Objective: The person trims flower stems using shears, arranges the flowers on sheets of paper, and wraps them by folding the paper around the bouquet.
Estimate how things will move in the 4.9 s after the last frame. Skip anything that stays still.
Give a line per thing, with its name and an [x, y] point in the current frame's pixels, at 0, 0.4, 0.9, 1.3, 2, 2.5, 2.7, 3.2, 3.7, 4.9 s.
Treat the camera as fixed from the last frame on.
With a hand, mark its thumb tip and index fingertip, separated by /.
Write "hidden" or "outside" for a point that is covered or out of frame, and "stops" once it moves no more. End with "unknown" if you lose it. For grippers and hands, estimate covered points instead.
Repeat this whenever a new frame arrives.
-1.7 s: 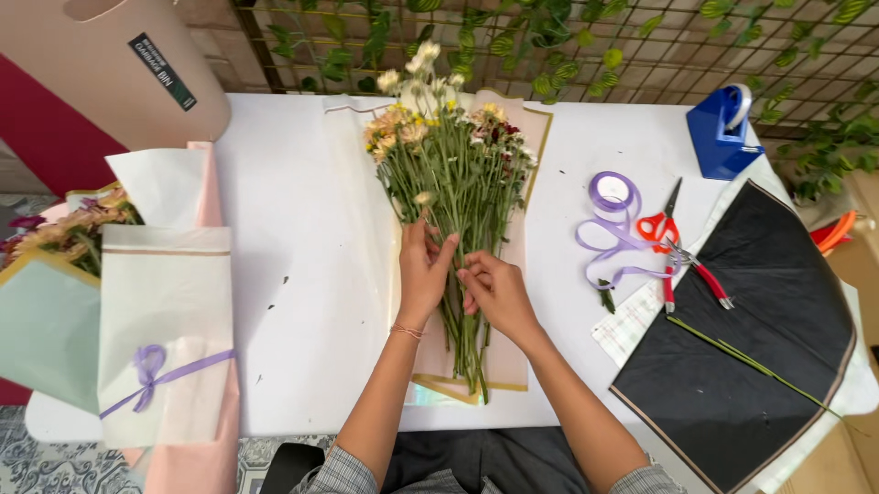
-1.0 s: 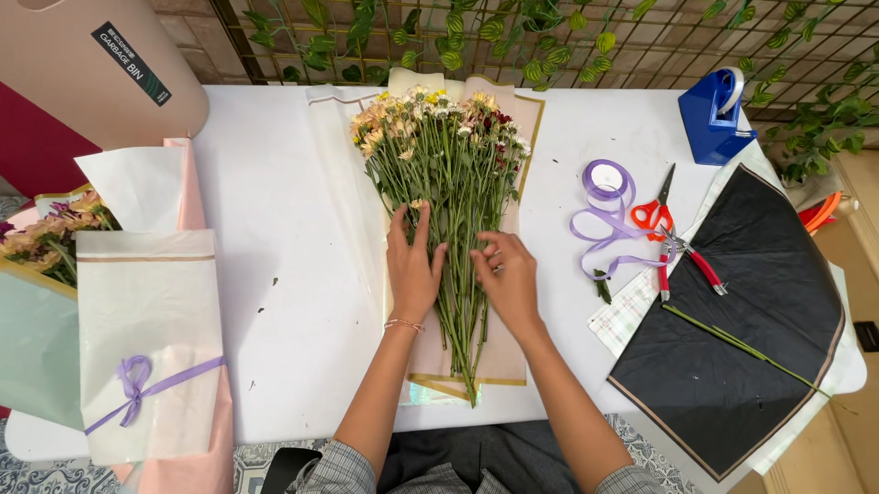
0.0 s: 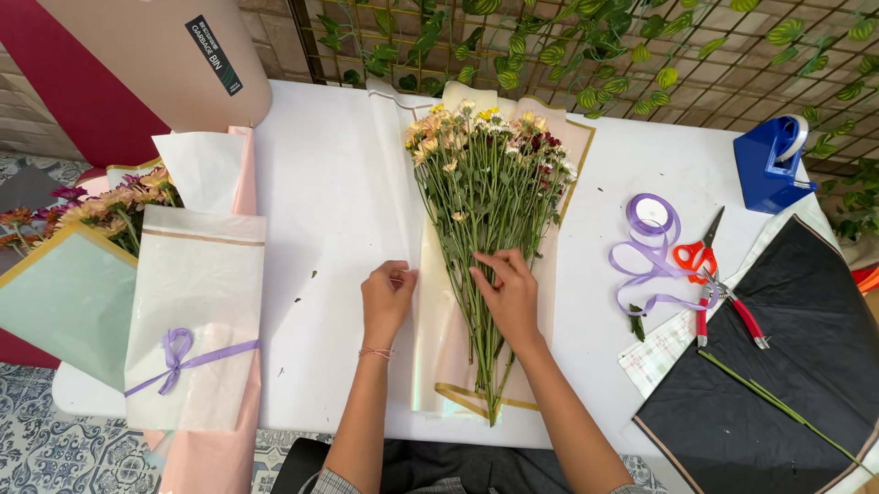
translucent white wrapping sheet: [396, 206] [437, 226] [431, 210] stops
left hand: [415, 275]/[408, 269] [452, 266]/[451, 269] [459, 264]/[445, 245] [459, 270]/[459, 250] [473, 261]/[458, 251] [485, 267]/[463, 254] [486, 269]/[464, 255] [506, 264]/[472, 256] [517, 275]/[477, 257] [517, 277]/[476, 255]
right hand: [473, 270]/[473, 257] [473, 267]/[466, 256] [473, 282]/[473, 259] [481, 278]/[478, 263] [478, 275]/[479, 267] [493, 275]/[497, 269] [559, 275]/[565, 267] [537, 280]/[552, 279] [535, 275]/[544, 281] [559, 277]/[544, 270]

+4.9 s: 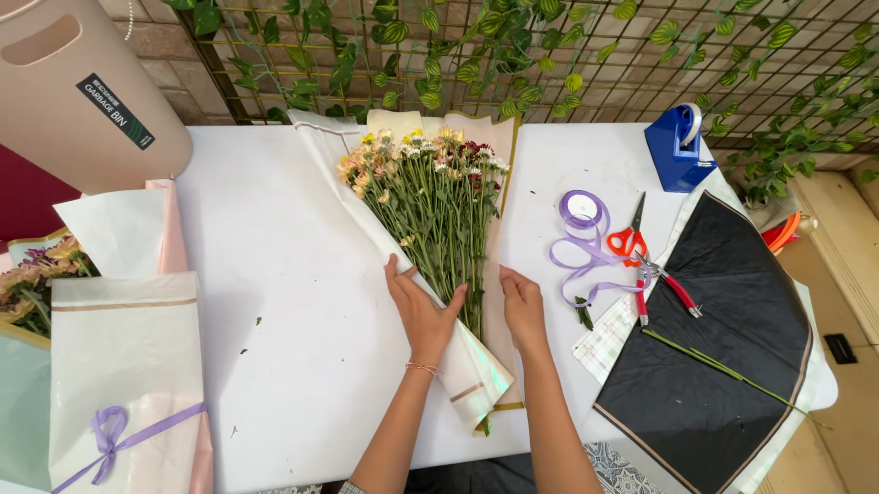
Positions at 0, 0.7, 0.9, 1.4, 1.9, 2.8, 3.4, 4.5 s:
translucent white wrapping sheet: [376, 233] [389, 237] [391, 240] [390, 239] [383, 239] [333, 229] stops
pink gold-edged wrapping sheet: [493, 261] [469, 255] [467, 256] [463, 254] [466, 254] [500, 273] stops
cut green stem pieces: [714, 365] [714, 365] [714, 365] [714, 365] [714, 365] [714, 365] [714, 365] [680, 330]
left hand: [467, 290]/[425, 274] [431, 279]/[427, 272] [426, 299]/[425, 270] [447, 299]/[424, 273] [442, 288]/[417, 265] [410, 310]/[386, 281] [518, 304]/[513, 268] [646, 317]/[651, 295]
right hand: [509, 283]/[495, 278] [463, 290]/[468, 286] [459, 285]/[465, 282] [464, 284]/[463, 284] [455, 293]/[465, 279] [486, 296]/[492, 275] [597, 296]/[604, 268] [679, 352]/[680, 341]

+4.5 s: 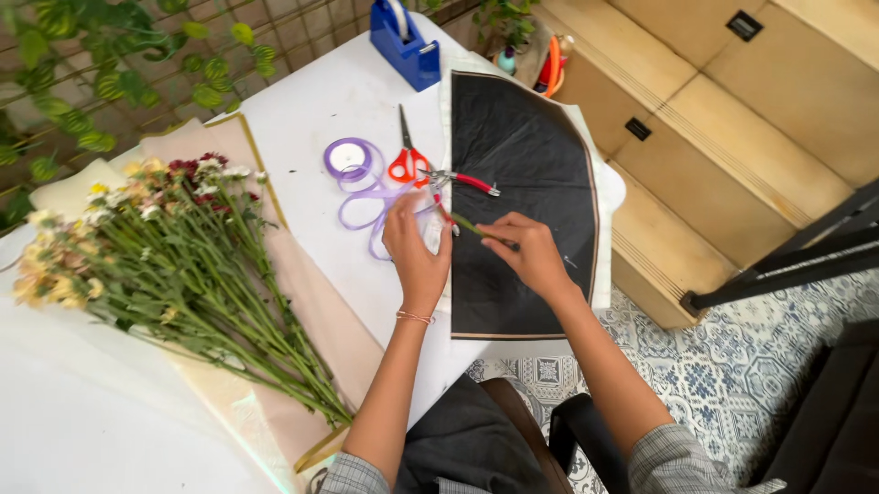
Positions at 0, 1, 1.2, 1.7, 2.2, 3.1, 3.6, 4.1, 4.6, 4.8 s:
cut green stem pieces: [474, 229] [347, 265] [347, 266] [359, 178] [341, 101] [363, 93] stops
small dark green leaf scrap: hidden [396, 254] [427, 250] [354, 183] [341, 102] [357, 100] stops
red-handled shears: [448, 184] [448, 184] [448, 184] [448, 184] [448, 184] [377, 184] [378, 189] [378, 189] [378, 189] hidden
black gold-edged wrapping sheet: [522, 199] [522, 199] [522, 199] [522, 199] [522, 199] [528, 200] [535, 196] [565, 175] [575, 164] [560, 175]
green plaid wrapping sheet: [427, 276] [427, 276] [427, 276] [427, 276] [427, 276] [427, 276] [464, 194] [496, 191] [463, 235] [407, 255]
left hand: [446, 233]/[435, 213] [342, 240]/[348, 224] [336, 236]/[339, 222] [337, 164]/[333, 153] [376, 203]/[362, 173] [421, 219]/[409, 199] [448, 220]/[453, 202] [478, 226]/[436, 185] [422, 213]/[409, 196] [339, 254]/[311, 201]
right hand: [489, 244]/[484, 235] [408, 265]/[412, 256] [441, 255]/[441, 251] [367, 190]/[367, 169] [352, 111]/[350, 106] [437, 225]/[437, 208] [494, 196]/[489, 182] [569, 185]/[559, 179] [573, 165]/[559, 168] [531, 169]/[525, 165]

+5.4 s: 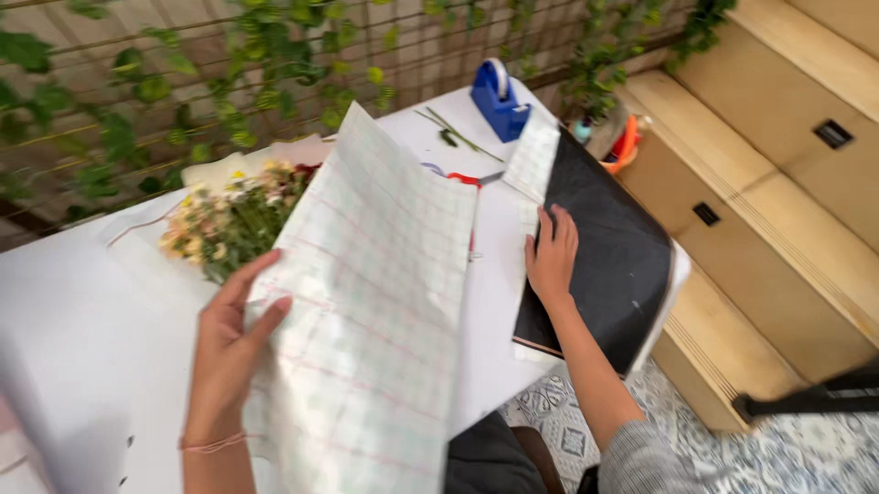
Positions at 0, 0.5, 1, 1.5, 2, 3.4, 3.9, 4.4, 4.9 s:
green plaid wrapping sheet: [371, 302] [368, 321] [357, 340] [292, 326] [297, 346] [270, 284] [329, 323] [313, 319] [315, 327]
left hand: [286, 307]/[270, 258] [271, 340]/[252, 299] [262, 311]/[254, 265] [170, 267]/[143, 219] [197, 316]/[180, 281] [217, 365]/[230, 356] [258, 411]/[201, 407] [283, 370]/[243, 353] [296, 381]/[266, 353]
right hand: [532, 238]/[539, 213] [453, 256]/[458, 216] [476, 280]/[474, 221] [480, 219]/[450, 213] [474, 194]/[458, 179] [444, 290]/[446, 248] [435, 282]/[429, 237] [401, 259]/[394, 209] [356, 303]/[352, 275]

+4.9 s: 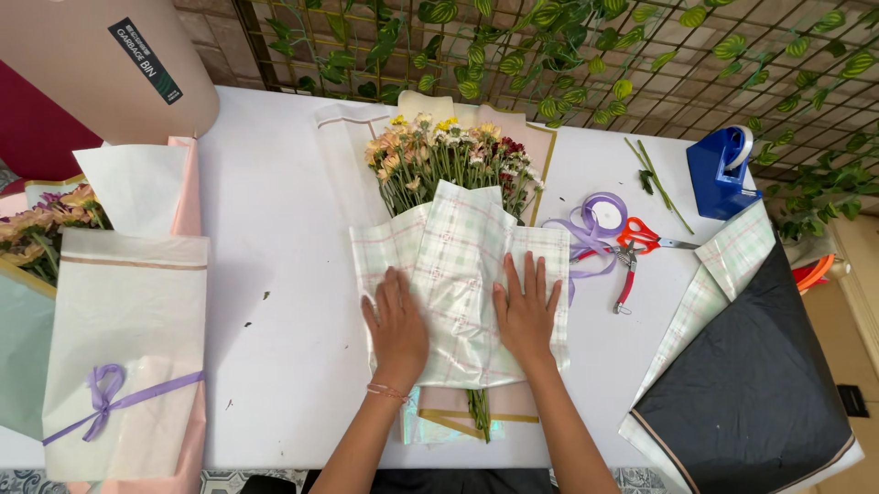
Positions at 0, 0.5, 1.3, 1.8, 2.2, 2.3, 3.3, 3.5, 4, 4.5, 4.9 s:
green plaid wrapping sheet: [460, 288] [463, 286] [463, 281] [466, 286] [466, 284] [465, 283] [478, 285] [481, 284] [474, 281] [458, 282] [458, 284]
left hand: [412, 322]/[401, 284] [443, 300]/[422, 268] [492, 316]/[466, 271] [487, 318]/[464, 272] [487, 318]/[464, 273] [487, 317]/[463, 272] [503, 315]/[461, 272] [500, 313]/[461, 272] [501, 314]/[461, 273] [495, 323]/[460, 272] [489, 311]/[502, 276]
right hand: [498, 286]/[506, 259] [503, 287]/[503, 268] [519, 299]/[505, 270] [532, 329]/[558, 332] [533, 326]/[565, 314] [532, 320]/[565, 311] [579, 306]/[551, 296] [582, 304]/[559, 296] [591, 290]/[579, 281] [535, 302]/[535, 278] [507, 309]/[501, 284]

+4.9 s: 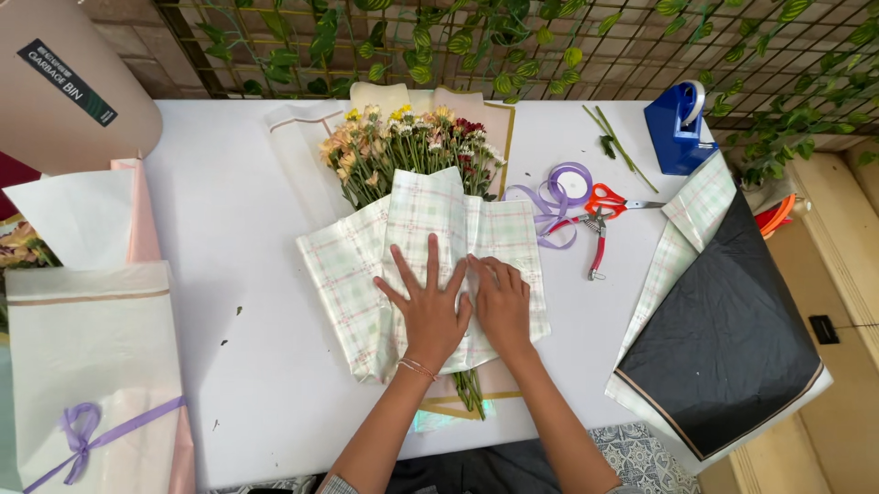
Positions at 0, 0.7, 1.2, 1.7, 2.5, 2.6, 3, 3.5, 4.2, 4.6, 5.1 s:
translucent white wrapping sheet: [302, 172] [302, 172] [302, 172] [302, 172] [302, 172] [302, 172] [302, 172] [307, 170] [335, 178] [327, 178] [302, 169]
green plaid wrapping sheet: [429, 272] [428, 270] [430, 269] [434, 269] [436, 274] [436, 274] [439, 274] [447, 268] [473, 258] [463, 259] [444, 263]
left hand: [463, 294]/[470, 258] [467, 301]/[461, 263] [467, 300]/[461, 256] [470, 298]/[463, 249] [390, 358]/[383, 369] [382, 371]/[381, 383] [371, 373]/[354, 385] [375, 314]/[349, 299] [414, 325]/[420, 305] [407, 308]/[411, 294] [381, 301]/[370, 306]
right hand: [482, 289]/[472, 266] [496, 278]/[520, 274] [504, 271]/[509, 264] [505, 293]/[506, 269] [437, 301]/[425, 266] [429, 300]/[425, 265] [414, 307]/[425, 265] [414, 305]/[423, 262] [430, 306]/[419, 265] [420, 306]/[424, 259] [398, 313]/[399, 283]

